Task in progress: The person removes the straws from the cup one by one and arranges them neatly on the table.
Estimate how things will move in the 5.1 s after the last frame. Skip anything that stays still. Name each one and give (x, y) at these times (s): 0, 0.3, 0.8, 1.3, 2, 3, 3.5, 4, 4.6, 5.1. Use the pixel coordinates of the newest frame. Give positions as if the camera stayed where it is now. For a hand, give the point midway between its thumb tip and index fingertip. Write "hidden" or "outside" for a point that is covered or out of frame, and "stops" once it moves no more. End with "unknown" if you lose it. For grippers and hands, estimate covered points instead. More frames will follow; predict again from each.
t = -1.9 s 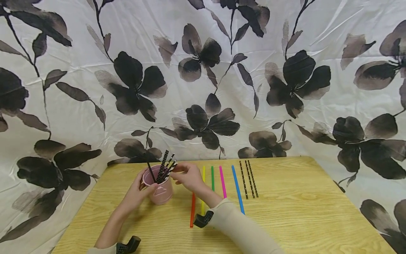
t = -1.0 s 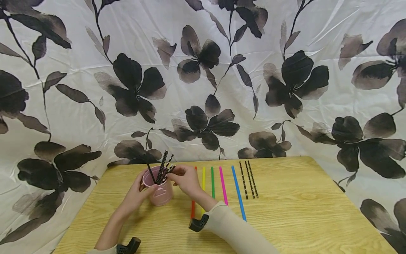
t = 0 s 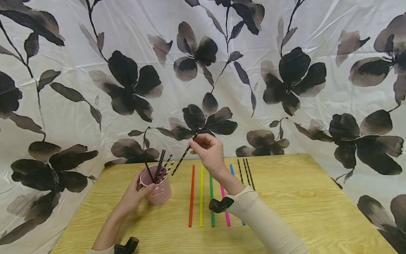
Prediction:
black straw with small gold pattern: (184, 155) (201, 152) (227, 153) (246, 155) (256, 169) (256, 174) stops
right hand: (186, 142) (197, 137) (220, 135) (238, 137) (246, 151) (246, 162) stops

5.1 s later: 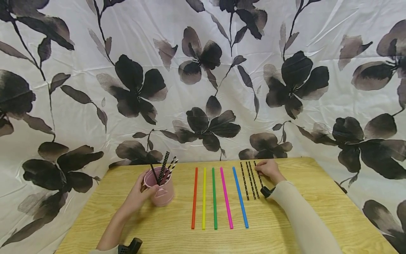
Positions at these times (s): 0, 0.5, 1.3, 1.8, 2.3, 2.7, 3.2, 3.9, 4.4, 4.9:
black and white striped straw: (167, 174) (167, 174) (167, 174) (167, 174) (167, 174) (167, 175) (168, 171) (208, 150) (248, 158) (267, 170)
right hand: (249, 166) (249, 166) (205, 156) (177, 165) (168, 168) (166, 168) (168, 161) (204, 133) (239, 140) (255, 153)

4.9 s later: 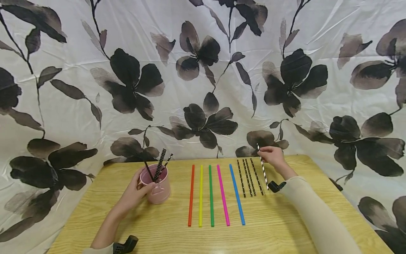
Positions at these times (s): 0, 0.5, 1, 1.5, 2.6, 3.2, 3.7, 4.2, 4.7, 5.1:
black and white striped straw: (263, 168) (265, 174) (264, 176) stops
right hand: (252, 150) (254, 160) (253, 163) (252, 163) (252, 164) (252, 164) (252, 163) (235, 152) (186, 157) (168, 161)

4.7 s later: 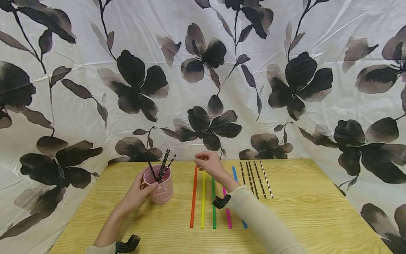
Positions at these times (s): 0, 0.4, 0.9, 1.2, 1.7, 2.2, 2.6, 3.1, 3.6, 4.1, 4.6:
black straw with silver spots: (167, 168) (167, 168) (168, 169) (168, 171) (172, 163) (195, 155) (227, 166) (250, 197) (258, 225) (258, 233) (258, 233)
right hand: (190, 158) (172, 161) (165, 163) (165, 163) (174, 151) (196, 138) (222, 147) (241, 174) (245, 198) (244, 208) (243, 209)

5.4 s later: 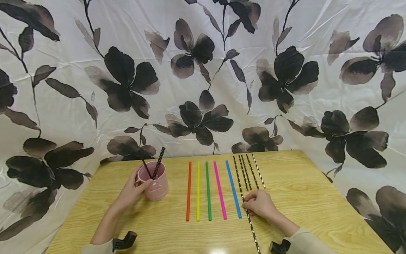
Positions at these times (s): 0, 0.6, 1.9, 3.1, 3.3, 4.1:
black straw with tiny dots: hidden (158, 164) (158, 164) (161, 164) (180, 161) (256, 200)
right hand: (237, 201) (237, 201) (158, 169) (161, 152) (178, 144) (243, 173)

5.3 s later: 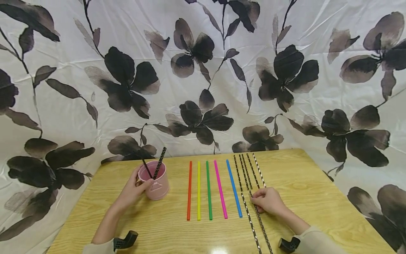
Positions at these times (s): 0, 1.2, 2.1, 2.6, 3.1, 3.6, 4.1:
black straw with tiny dots: (261, 223) (259, 224) (259, 224) (259, 223) (258, 232) stops
right hand: (245, 198) (243, 198) (244, 199) (243, 197) (217, 178) (182, 163) (163, 155)

